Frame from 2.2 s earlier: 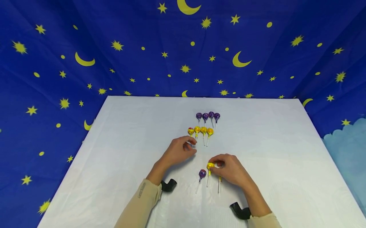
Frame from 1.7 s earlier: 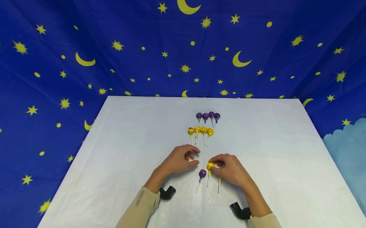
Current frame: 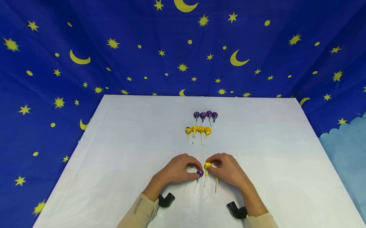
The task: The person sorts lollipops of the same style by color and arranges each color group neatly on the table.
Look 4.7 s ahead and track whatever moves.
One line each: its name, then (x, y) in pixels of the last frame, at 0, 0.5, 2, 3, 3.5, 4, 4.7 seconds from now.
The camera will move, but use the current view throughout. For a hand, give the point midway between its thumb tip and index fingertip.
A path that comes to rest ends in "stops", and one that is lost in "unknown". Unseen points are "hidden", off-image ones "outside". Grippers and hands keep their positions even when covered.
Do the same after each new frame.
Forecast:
yellow lollipop: (207, 167) (209, 162) (214, 141) (214, 133) stops
right hand: (206, 166) (207, 160) (212, 139) (213, 131) (212, 130) (214, 130) (218, 135)

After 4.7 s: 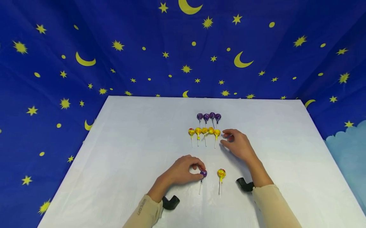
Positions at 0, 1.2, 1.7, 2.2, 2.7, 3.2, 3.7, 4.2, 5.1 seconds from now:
purple lollipop: (204, 175) (203, 175) (203, 175) (203, 175) (204, 174) (204, 174) (203, 170) (200, 160) (196, 131)
left hand: (203, 173) (202, 174) (202, 174) (203, 174) (203, 173) (203, 173) (202, 169) (199, 159) (196, 130)
right hand: (221, 137) (216, 162) (217, 170) (217, 173) stops

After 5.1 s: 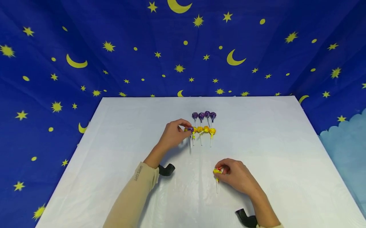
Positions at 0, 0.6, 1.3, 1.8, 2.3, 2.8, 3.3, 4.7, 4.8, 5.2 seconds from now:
purple lollipop: (190, 130) (189, 121) (190, 113) (189, 112) (189, 116) stops
yellow lollipop: (217, 172) (218, 172) (217, 172) (218, 171) (218, 172) (218, 171) (218, 171) (220, 152) (219, 151) (220, 147)
left hand: (190, 129) (189, 119) (189, 111) (188, 110) (188, 114) stops
right hand: (214, 172) (214, 172) (214, 172) (215, 172) (215, 172) (214, 172) (215, 171) (217, 152) (217, 151) (217, 146)

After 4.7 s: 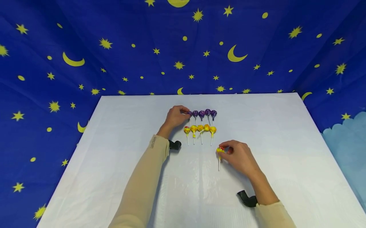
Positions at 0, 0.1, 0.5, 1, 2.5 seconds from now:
yellow lollipop: (220, 151) (220, 150) (220, 146) (220, 139) (218, 130)
right hand: (218, 151) (218, 150) (218, 145) (218, 139) (217, 130)

